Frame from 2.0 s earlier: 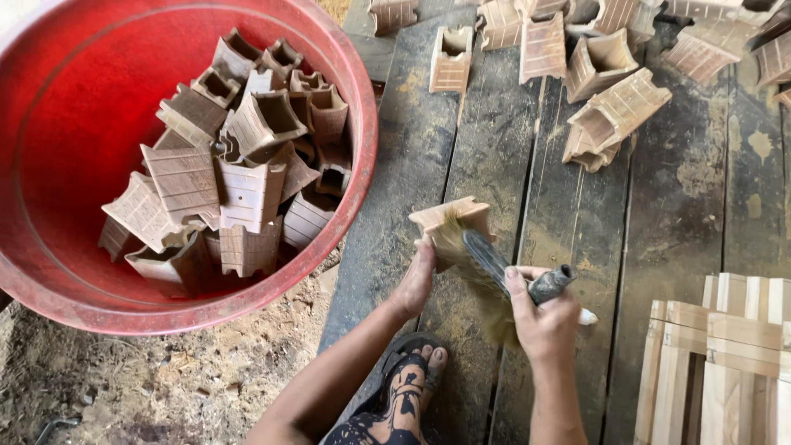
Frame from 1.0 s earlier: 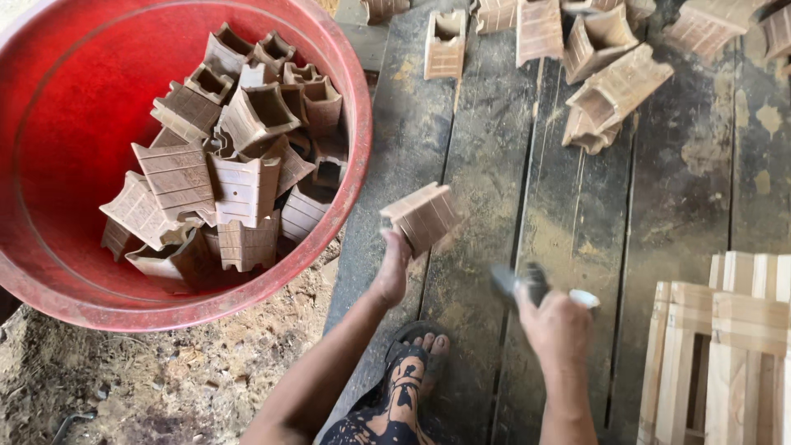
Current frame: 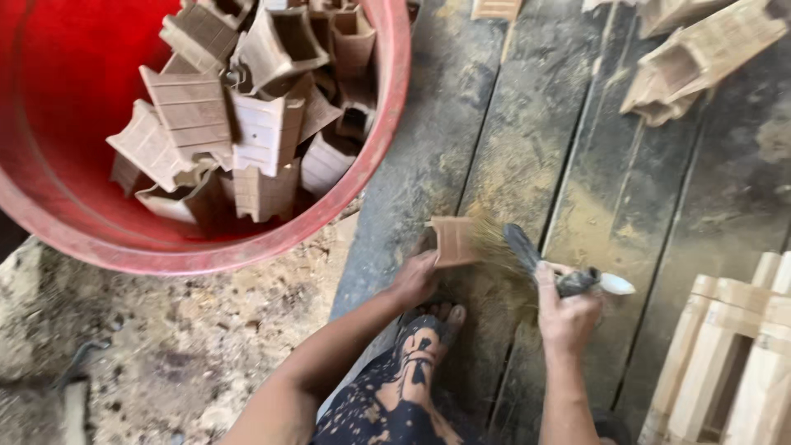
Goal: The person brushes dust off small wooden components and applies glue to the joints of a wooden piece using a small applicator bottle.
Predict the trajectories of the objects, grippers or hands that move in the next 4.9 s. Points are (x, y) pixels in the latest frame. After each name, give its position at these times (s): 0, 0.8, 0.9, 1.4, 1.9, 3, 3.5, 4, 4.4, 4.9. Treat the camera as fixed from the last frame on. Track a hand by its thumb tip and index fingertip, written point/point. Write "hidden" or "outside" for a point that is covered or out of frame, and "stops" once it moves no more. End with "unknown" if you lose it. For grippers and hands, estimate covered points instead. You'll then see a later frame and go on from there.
hollow grooved wooden piece: (455, 241) (462, 219) (457, 217) (475, 203) (468, 193) (485, 190) (476, 177) (474, 183) (465, 192) (460, 195)
hand brush with dark handle: (525, 257) (530, 237) (566, 254) (528, 237) (544, 244) (598, 238) (556, 244) (601, 238) (551, 215) (552, 223)
left hand: (446, 282)/(456, 265) (437, 211)/(456, 205) (425, 207)/(443, 201) (430, 190)/(459, 189) (440, 191)/(461, 178) (447, 191)/(457, 202) (470, 222)/(469, 176) (468, 222)/(466, 179) (437, 196)/(467, 174) (429, 197)/(467, 176)
right hand: (539, 267)/(550, 269) (565, 247)/(562, 250) (588, 255)/(589, 259) (571, 264)/(573, 259) (555, 263)/(562, 260) (618, 276)/(633, 261) (584, 276)/(573, 263) (629, 264)/(635, 258) (576, 236)/(575, 236) (569, 241)/(573, 242)

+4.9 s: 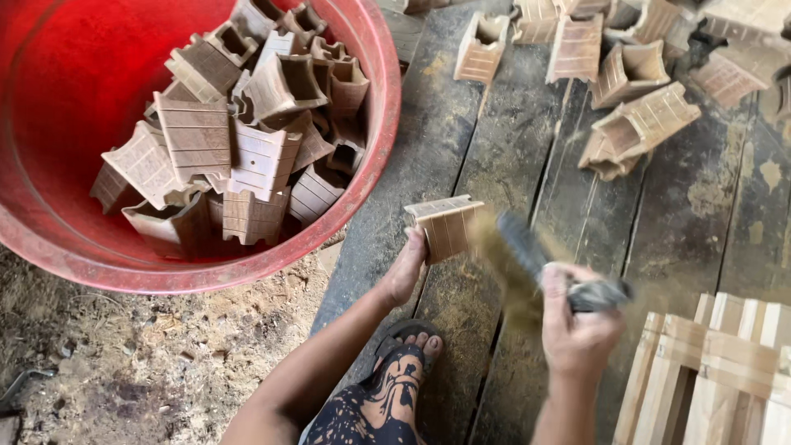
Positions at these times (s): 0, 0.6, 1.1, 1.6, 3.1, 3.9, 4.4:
hollow grooved wooden piece: (445, 227) (448, 254) (450, 243) (431, 238) (422, 239) (428, 242) (427, 246)
hand brush with dark handle: (526, 257) (543, 265) (502, 269) (538, 261) (469, 270) (483, 278) (528, 279)
left hand: (419, 227)/(451, 212) (442, 281)/(451, 267) (439, 227)/(450, 213) (415, 225)/(433, 225) (401, 222)/(429, 229) (398, 229)/(424, 235) (394, 239)/(437, 232)
right hand: (542, 274)/(545, 275) (546, 274)/(556, 274) (494, 278)/(498, 263) (553, 281)/(561, 269) (506, 291)/(514, 279) (545, 301)/(545, 296) (575, 297)/(575, 294)

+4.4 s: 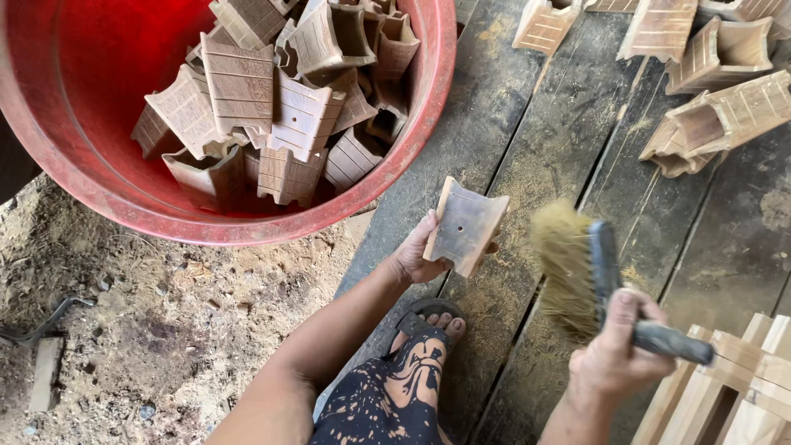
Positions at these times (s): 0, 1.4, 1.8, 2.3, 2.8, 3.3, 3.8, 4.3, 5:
hollow grooved wooden piece: (466, 227) (453, 210) (459, 227) (444, 230) (450, 236) (461, 255) (464, 260) (460, 258) (447, 242)
hand brush with dark handle: (596, 279) (631, 296) (539, 359) (544, 311) stops
left hand: (433, 216)/(478, 213) (458, 227)/(433, 172) (453, 233)/(441, 186) (439, 237)/(430, 192) (437, 246)/(442, 201) (448, 263)/(463, 222) (455, 268)/(470, 226) (450, 268)/(466, 226) (441, 249)/(451, 212)
right hand: (630, 301)/(629, 297) (588, 314)/(601, 317) (490, 401)/(513, 368) (473, 259)/(506, 244) (493, 249)/(498, 254) (496, 237)/(494, 239) (492, 245)/(498, 241) (489, 243)/(497, 236) (500, 279)/(522, 271)

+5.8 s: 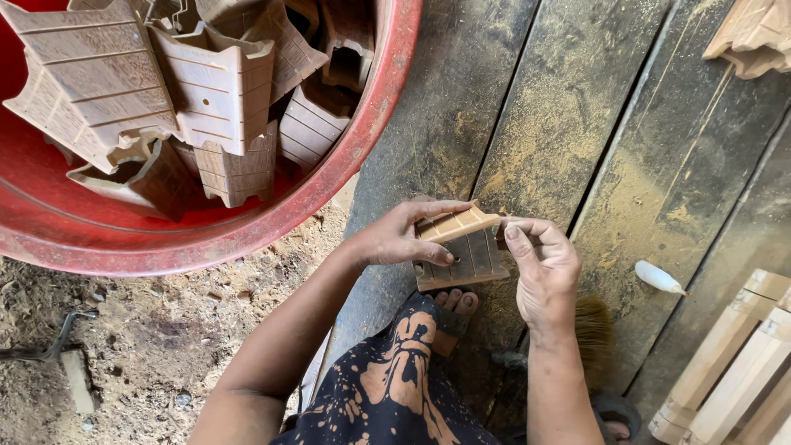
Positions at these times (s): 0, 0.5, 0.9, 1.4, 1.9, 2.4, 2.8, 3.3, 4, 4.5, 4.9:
small white glue bottle: (659, 277) (659, 277) (659, 277) (659, 277) (659, 277) (659, 277) (659, 277) (659, 277) (627, 277) (534, 267) (528, 266)
left hand: (453, 264)/(464, 206) (457, 266)/(468, 208) (460, 270)/(472, 212) (446, 252)/(453, 198) (450, 254)/(459, 201) (459, 266)/(469, 211) (463, 268)/(473, 213) (455, 268)/(468, 214) (458, 262)/(477, 216) (459, 260)/(475, 220) (458, 260)/(474, 221)
right hand: (510, 230)/(509, 228) (510, 228)/(516, 220) (503, 230)/(516, 217) (535, 243)/(554, 228) (504, 215)/(508, 222) (504, 232)/(512, 230) (502, 232)/(513, 221) (521, 250)/(539, 234) (610, 272)/(622, 265) (534, 265)/(549, 257) (534, 264)/(538, 254)

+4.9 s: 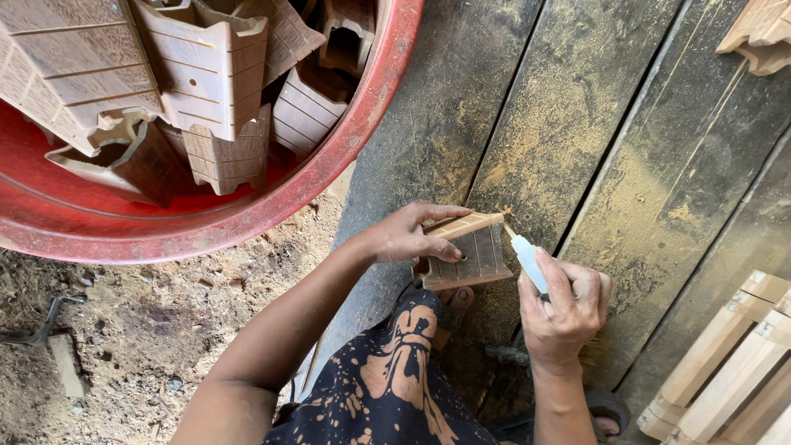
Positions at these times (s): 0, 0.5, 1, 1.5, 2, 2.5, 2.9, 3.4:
hollow grooved wooden piece: (466, 250) (467, 251) (467, 251) (440, 201) (335, 245) (356, 250) (344, 237) (369, 234)
small white glue bottle: (529, 262) (526, 262) (531, 263) (600, 273) (615, 287) (625, 305) (624, 310) (619, 293)
left hand: (457, 255)/(474, 214) (458, 256)/(473, 214) (457, 257)/(473, 215) (401, 203)/(431, 170) (284, 263)/(347, 221) (308, 301)/(323, 190) (306, 292)/(298, 179) (340, 286)/(337, 174)
right hand: (535, 260)/(540, 250) (530, 260)/(536, 253) (539, 261)/(544, 254) (591, 266)/(610, 266) (599, 276)/(629, 271) (608, 287)/(638, 289) (613, 294)/(639, 295) (615, 290)/(651, 290)

